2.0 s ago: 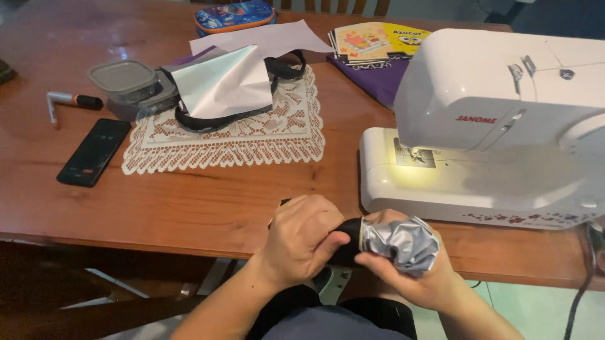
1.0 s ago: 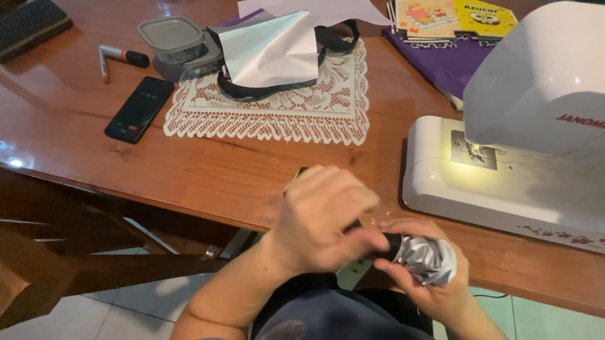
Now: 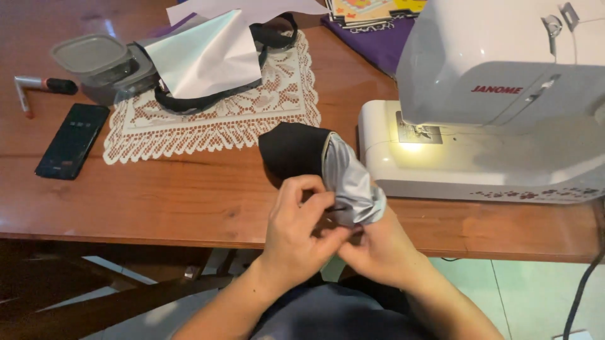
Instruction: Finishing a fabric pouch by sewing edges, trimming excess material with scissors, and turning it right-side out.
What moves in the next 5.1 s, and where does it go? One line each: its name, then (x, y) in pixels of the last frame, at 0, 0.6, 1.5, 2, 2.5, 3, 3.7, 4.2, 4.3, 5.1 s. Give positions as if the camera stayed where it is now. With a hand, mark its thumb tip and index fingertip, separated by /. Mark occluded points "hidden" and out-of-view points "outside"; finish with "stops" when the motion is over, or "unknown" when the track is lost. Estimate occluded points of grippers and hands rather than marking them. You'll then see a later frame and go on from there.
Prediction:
fabric pouch with purple lining: (326, 170) (300, 193) (304, 184) (329, 184) (326, 193) (325, 193) (341, 198) (340, 193) (343, 186) (332, 186)
left hand: (355, 228)/(338, 200) (351, 233)/(338, 238) (332, 230)/(332, 216) (342, 248)/(319, 205) (353, 253)/(341, 237) (305, 216)/(262, 157) (306, 217)/(315, 207) (331, 224)/(310, 218) (336, 220)/(318, 205) (328, 228)/(325, 217)
right hand: (337, 230)/(329, 207) (342, 206)/(339, 215) (330, 206)/(333, 185) (330, 209)/(329, 195) (329, 211)/(329, 198) (343, 207)/(344, 194) (349, 205)/(349, 194) (336, 214)/(348, 187) (351, 194)/(348, 183) (347, 188)/(343, 191)

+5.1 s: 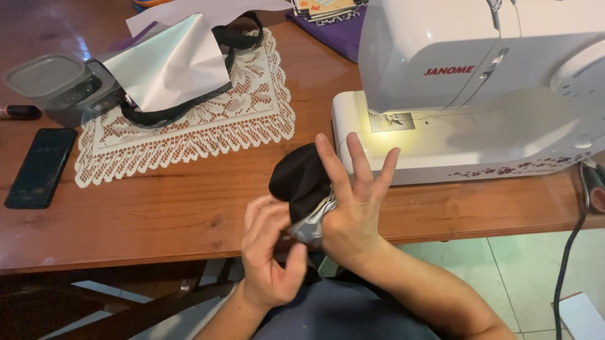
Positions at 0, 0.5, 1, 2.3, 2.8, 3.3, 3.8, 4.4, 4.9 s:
fabric pouch with purple lining: (304, 191) (300, 200) (299, 210) (290, 194) (316, 224) (302, 242) (370, 307) (379, 314) (394, 306)
left hand: (303, 236)/(301, 224) (271, 201)/(277, 197) (267, 179)/(273, 181) (328, 226)/(334, 200) (319, 227)/(315, 181) (329, 231)/(321, 240) (322, 270)/(321, 276) (342, 273)/(333, 276) (346, 296)/(340, 289)
right hand: (321, 191)/(318, 195) (315, 216)/(313, 213) (320, 228)/(314, 233) (319, 230)/(311, 204) (376, 229)/(358, 234) (335, 295)/(328, 207) (391, 333)/(406, 322) (406, 323)/(435, 326) (439, 315)/(453, 312)

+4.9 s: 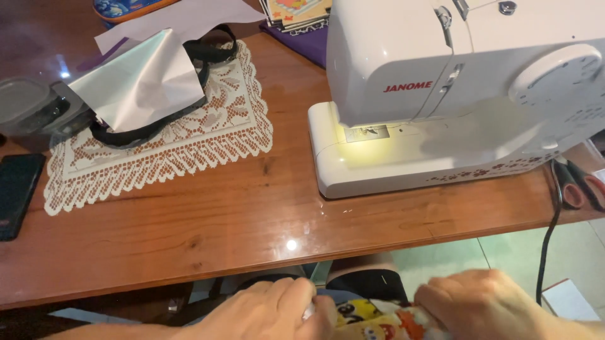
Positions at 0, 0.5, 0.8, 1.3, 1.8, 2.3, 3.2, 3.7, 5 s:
fabric pouch with purple lining: (371, 319) (379, 272) (387, 277) (391, 258) (325, 241) (323, 238) (357, 224) (337, 271) (340, 263)
left hand: (320, 314)/(314, 306) (362, 306)/(338, 249) (346, 275)/(323, 263) (305, 225)/(309, 210) (273, 152)/(287, 167) (282, 175)/(268, 149) (235, 199)/(242, 200) (333, 205)/(328, 206) (332, 220)/(312, 216)
right hand: (417, 324)/(431, 320) (355, 297)/(377, 288) (369, 303)/(400, 294) (392, 286)/(415, 277) (329, 267)/(330, 274) (321, 265)/(339, 264) (388, 239)/(373, 242) (350, 224)/(344, 222) (372, 235)/(358, 230)

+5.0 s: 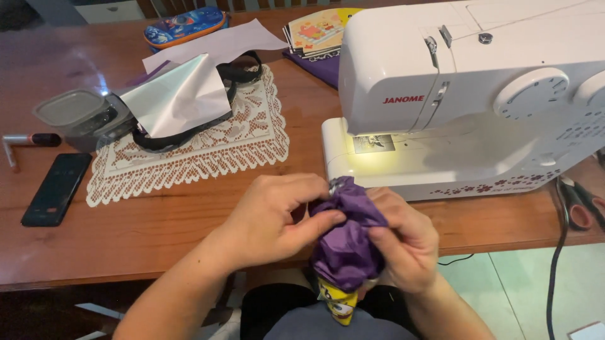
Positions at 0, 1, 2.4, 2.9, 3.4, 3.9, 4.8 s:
fabric pouch with purple lining: (345, 250) (335, 260) (346, 279) (352, 277) (361, 265) (304, 292) (382, 273)
left hand: (340, 212)/(323, 209) (336, 213)/(310, 222) (316, 238)/(331, 208) (303, 214)/(329, 223) (320, 232)/(334, 220) (325, 265)/(301, 262) (376, 268)/(361, 210)
right hand: (374, 228)/(362, 224) (386, 247)/(372, 225) (380, 239)/(364, 243) (394, 231)/(376, 234) (386, 191)/(373, 192) (330, 273)/(330, 229) (411, 251)/(410, 243)

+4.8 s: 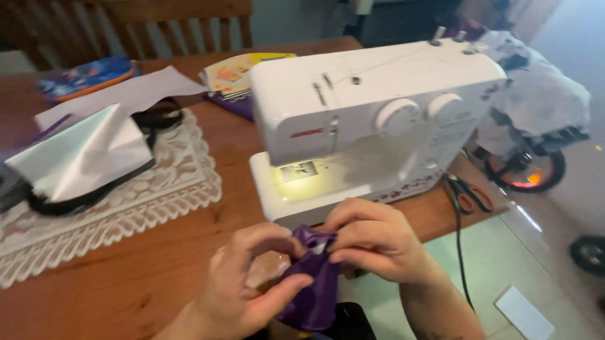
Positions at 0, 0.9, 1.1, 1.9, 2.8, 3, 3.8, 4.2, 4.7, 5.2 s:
fabric pouch with purple lining: (312, 283) (295, 277) (294, 276) (307, 290) (317, 281) (319, 285) (309, 284) (310, 287) (304, 292) (306, 293)
left hand: (307, 281)/(284, 231) (287, 276)/(286, 266) (289, 282)/(291, 275) (268, 247)/(273, 243) (308, 285)/(320, 276) (307, 302)/(334, 289) (303, 308)/(325, 304) (303, 296)/(297, 297) (311, 316)/(300, 313) (310, 321)/(304, 318)
right hand: (332, 257)/(331, 250) (318, 259)/(330, 266) (312, 277)/(319, 266) (344, 297)/(355, 285) (330, 284)/(329, 283) (335, 294)/(344, 291) (339, 310)/(344, 312) (336, 311)/(336, 315) (329, 312)/(324, 286) (324, 331)/(324, 294)

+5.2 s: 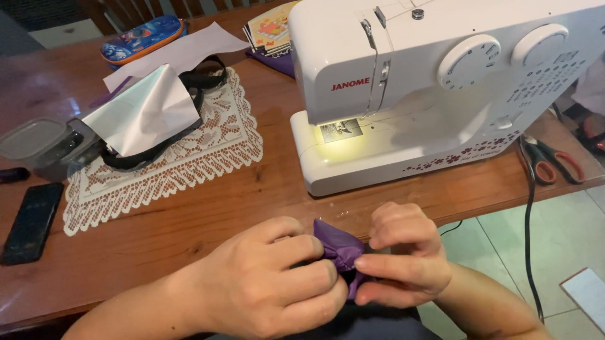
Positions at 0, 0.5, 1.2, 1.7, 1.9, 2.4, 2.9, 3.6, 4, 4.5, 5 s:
fabric pouch with purple lining: (340, 260) (338, 264) (341, 270) (339, 269) (335, 266) (334, 259) (335, 254) (338, 254) (326, 254) (275, 231) (271, 194)
left hand: (340, 289)/(336, 285) (331, 276)/(319, 279) (347, 303)/(330, 299) (324, 282)/(305, 287) (326, 280)/(309, 276) (324, 255)/(308, 264) (318, 256)/(327, 256) (324, 255)/(326, 253) (322, 252)/(320, 243) (236, 179)/(248, 174) (329, 148)/(323, 148)
right hand: (358, 299)/(360, 263) (346, 296)/(362, 275) (358, 305)/(364, 283) (347, 298)/(353, 278) (346, 285)/(345, 272) (337, 258)/(346, 252) (358, 234)/(330, 209) (331, 279)/(332, 239) (332, 253)/(332, 246) (267, 193)/(276, 197) (334, 171)/(335, 157)

